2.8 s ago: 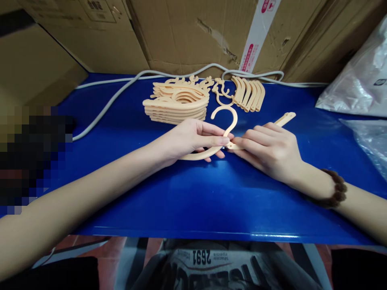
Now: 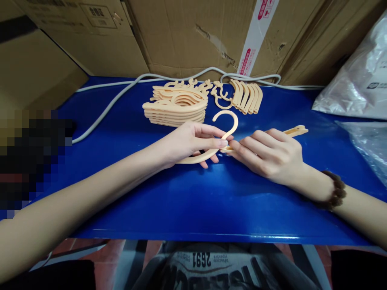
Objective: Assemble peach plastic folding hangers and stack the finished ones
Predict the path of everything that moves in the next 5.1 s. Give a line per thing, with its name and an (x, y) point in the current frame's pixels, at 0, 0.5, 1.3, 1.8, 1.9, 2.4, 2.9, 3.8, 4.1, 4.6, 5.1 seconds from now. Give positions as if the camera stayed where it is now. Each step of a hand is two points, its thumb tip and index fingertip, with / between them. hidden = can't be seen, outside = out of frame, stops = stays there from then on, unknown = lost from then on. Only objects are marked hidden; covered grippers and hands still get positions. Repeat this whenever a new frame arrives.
peach plastic hanger arm: (265, 141) (261, 146) (258, 148) (256, 146) (255, 146) (250, 144) stops
left hand: (228, 145)/(233, 140) (228, 142)/(235, 136) (227, 138)/(235, 137) (229, 143)/(227, 159) (228, 145)/(226, 160) stops
right hand: (234, 151)/(233, 143) (231, 156)/(237, 149) (230, 156)/(239, 152) (228, 158)/(238, 151) (228, 157)/(236, 150) (226, 159)/(234, 153) stops

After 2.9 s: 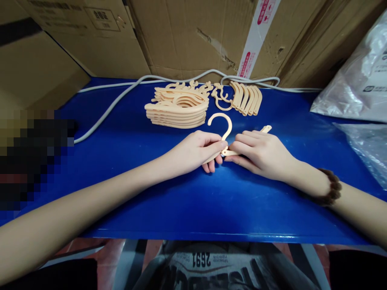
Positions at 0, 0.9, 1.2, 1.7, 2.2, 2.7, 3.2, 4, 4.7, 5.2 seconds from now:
peach plastic hanger arm: (249, 145) (249, 143) (249, 143) (249, 143) (249, 144) (249, 144) (248, 144) (248, 144) (260, 144) (264, 141)
left hand: (227, 144)/(224, 157) (228, 144)/(224, 159) (228, 146)/(225, 158) (228, 145)/(225, 158) (228, 146)/(224, 159) (229, 147)/(224, 159) (230, 148)/(225, 159) (229, 148)/(224, 160) (222, 144)/(214, 158) (226, 146)/(224, 145)
right hand: (227, 159)/(235, 155) (228, 158)/(234, 153) (227, 158)/(234, 154) (227, 158)/(235, 154) (228, 158)/(235, 155) (228, 158)/(234, 155) (227, 159)/(233, 155) (226, 160)/(232, 156) (233, 150)/(238, 148) (236, 142)/(240, 142)

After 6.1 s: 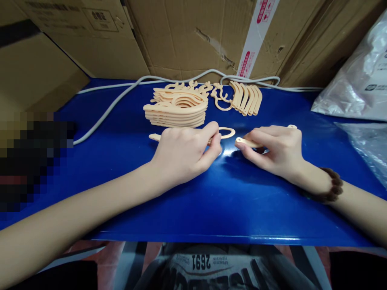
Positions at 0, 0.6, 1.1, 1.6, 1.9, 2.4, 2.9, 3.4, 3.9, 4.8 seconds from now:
peach hanger body with hook and one arm: (200, 139) (198, 147) (194, 143) (204, 149) (204, 149) (204, 146) (207, 148) (207, 146) stops
peach plastic hanger arm: (267, 142) (265, 139) (263, 141) (263, 143) (263, 144) (260, 144) (260, 142) (260, 140) (260, 140) (258, 146)
left hand: (217, 136)/(211, 141) (213, 145)/(223, 141) (226, 139)/(224, 147) (229, 144)/(232, 156) (232, 141)/(229, 158) (226, 145)/(233, 127) (230, 147)/(239, 129) (229, 145)/(240, 125) (228, 147)/(240, 129) (227, 144)/(235, 126)
right hand: (237, 144)/(246, 149) (237, 139)/(241, 143) (238, 141)/(240, 143) (237, 150)/(236, 136) (236, 151)/(235, 142) (236, 152)/(236, 149) (232, 152)/(234, 144) (233, 149)/(239, 147) (236, 146)/(240, 147) (233, 154)/(240, 153)

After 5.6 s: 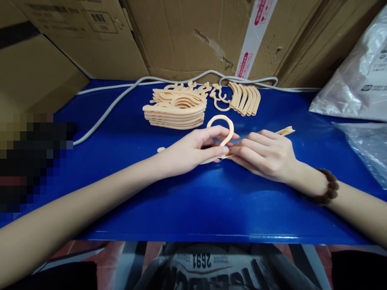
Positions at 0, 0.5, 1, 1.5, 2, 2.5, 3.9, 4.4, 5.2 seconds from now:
peach hanger body with hook and one arm: (210, 148) (211, 148) (210, 146) (208, 143) (209, 145) (210, 147) (213, 158) (213, 154) (212, 159)
peach plastic hanger arm: (259, 145) (258, 145) (258, 147) (256, 148) (256, 149) (255, 149) (250, 147) (250, 140) (235, 138)
left hand: (232, 152)/(239, 143) (232, 148)/(234, 147) (234, 146)/(230, 144) (229, 140)/(234, 138) (226, 141)/(233, 130) (224, 154)/(232, 133) (232, 171)/(225, 159) (228, 164)/(221, 154) (225, 169)/(222, 159)
right hand: (234, 153)/(235, 152) (231, 156)/(234, 153) (232, 156)/(233, 152) (229, 155)/(232, 151) (228, 155)/(233, 153) (230, 155)/(232, 154) (238, 146)/(243, 149) (238, 139)/(242, 141) (232, 142)/(233, 140)

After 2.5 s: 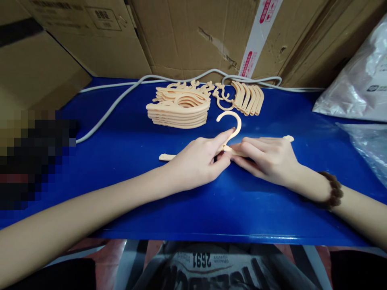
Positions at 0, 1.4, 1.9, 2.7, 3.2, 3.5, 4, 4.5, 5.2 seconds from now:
peach hanger body with hook and one arm: (213, 147) (217, 158) (216, 154) (215, 159) (217, 161) (221, 164) (225, 160) (225, 160) (224, 156)
peach plastic hanger arm: (259, 150) (254, 147) (254, 141) (239, 138) (234, 140) (234, 143) (235, 139) stops
left hand: (227, 154)/(235, 133) (235, 171)/(229, 159) (231, 164)/(224, 154) (229, 170)/(225, 159) (231, 173)/(227, 161) (233, 175)/(229, 162) (231, 167)/(231, 162) (230, 165)/(229, 160) (225, 150)/(220, 142)
right hand: (234, 156)/(235, 154) (242, 147)/(247, 149) (242, 140)/(246, 141) (236, 142)/(237, 140) (237, 146)/(229, 137) (239, 149)/(227, 142) (242, 143)/(231, 138) (241, 144)/(229, 138) (238, 145)/(229, 137)

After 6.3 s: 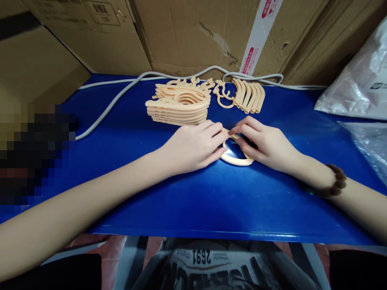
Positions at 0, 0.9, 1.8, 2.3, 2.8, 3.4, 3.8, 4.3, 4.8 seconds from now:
peach hanger body with hook and one arm: (224, 154) (228, 150) (228, 150) (229, 148) (231, 146) (238, 143) (242, 143) stops
peach plastic hanger arm: (233, 135) (233, 131) (233, 132) (234, 128) (236, 128) (246, 117) (251, 115) (252, 121) (250, 120)
left hand: (225, 147)/(222, 139) (225, 150)/(225, 142) (224, 152)/(224, 142) (224, 151)/(225, 142) (226, 154)/(229, 141) (228, 150)/(244, 135) (229, 148)/(248, 131) (226, 150)/(247, 135) (229, 152)/(245, 137)
right hand: (238, 142)/(229, 135) (240, 136)/(235, 135) (231, 158)/(234, 149) (235, 155)/(235, 152) (235, 152)/(236, 150) (235, 155)/(234, 153) (237, 154)/(232, 147) (235, 153)/(231, 148) (233, 154)/(233, 149)

